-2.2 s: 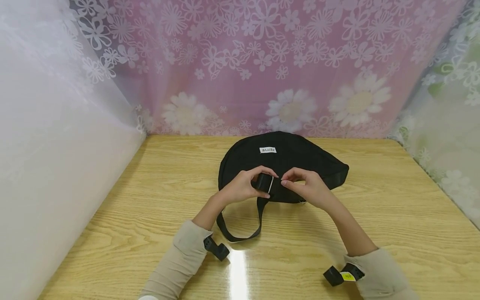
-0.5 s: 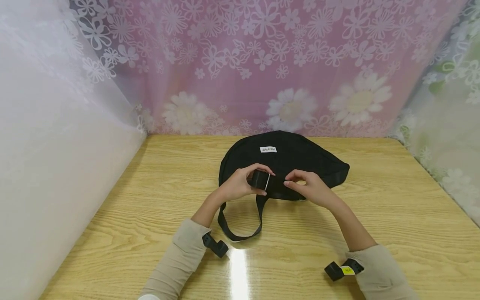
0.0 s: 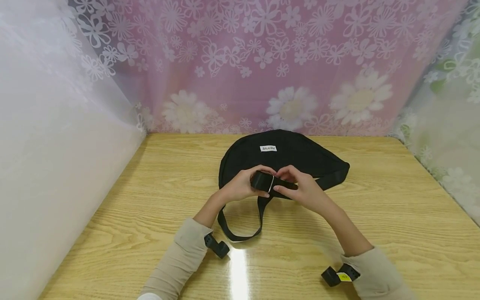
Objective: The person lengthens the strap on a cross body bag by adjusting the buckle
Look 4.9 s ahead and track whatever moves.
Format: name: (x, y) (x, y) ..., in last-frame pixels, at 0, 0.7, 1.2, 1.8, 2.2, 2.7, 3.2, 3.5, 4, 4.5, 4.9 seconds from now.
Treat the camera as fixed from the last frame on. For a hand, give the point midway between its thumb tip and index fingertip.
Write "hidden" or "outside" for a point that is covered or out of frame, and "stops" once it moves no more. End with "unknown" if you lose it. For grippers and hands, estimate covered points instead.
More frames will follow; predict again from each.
left hand: (277, 184) (279, 184) (280, 184) (277, 189) (274, 188) (270, 189) (255, 185) (249, 178) (243, 179) (235, 179) (229, 178)
right hand: (281, 182) (277, 188) (280, 184) (297, 167) (302, 165) (301, 165) (301, 164) (302, 164) (306, 162) (307, 161) (313, 158)

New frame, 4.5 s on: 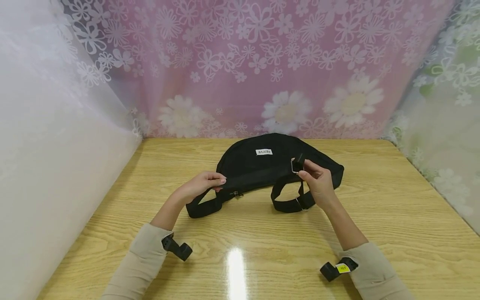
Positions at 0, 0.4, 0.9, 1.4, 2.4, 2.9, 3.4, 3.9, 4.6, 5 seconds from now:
left hand: (230, 182) (225, 181) (222, 185) (270, 177) (278, 177) (276, 180) (277, 186) (275, 183) (275, 182) (276, 186)
right hand: (301, 164) (307, 161) (303, 163) (287, 172) (282, 174) (287, 176) (282, 180) stops

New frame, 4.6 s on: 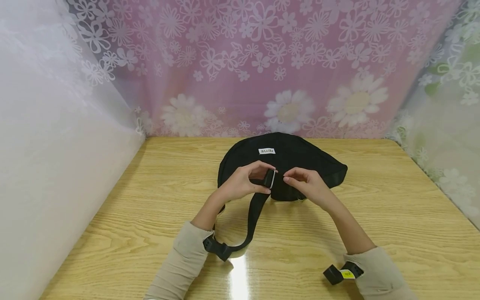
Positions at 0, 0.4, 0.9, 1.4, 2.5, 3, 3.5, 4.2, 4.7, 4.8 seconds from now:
left hand: (277, 181) (279, 185) (278, 178) (280, 179) (272, 188) (269, 191) (263, 193) (252, 251) (231, 265) (231, 266)
right hand: (288, 179) (285, 179) (280, 184) (281, 186) (307, 164) (310, 161) (315, 159) (302, 239) (301, 220) (310, 207)

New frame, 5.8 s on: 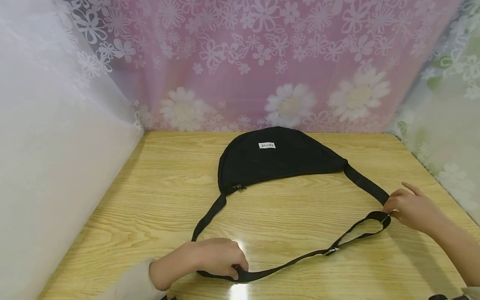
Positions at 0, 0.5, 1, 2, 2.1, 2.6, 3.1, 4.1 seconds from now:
left hand: (246, 279) (250, 236) (234, 181) (253, 243) (251, 250) (222, 285) (216, 204) (240, 236)
right hand: (391, 217) (382, 203) (361, 195) (336, 252) (336, 258) (315, 286) (348, 208) (353, 232)

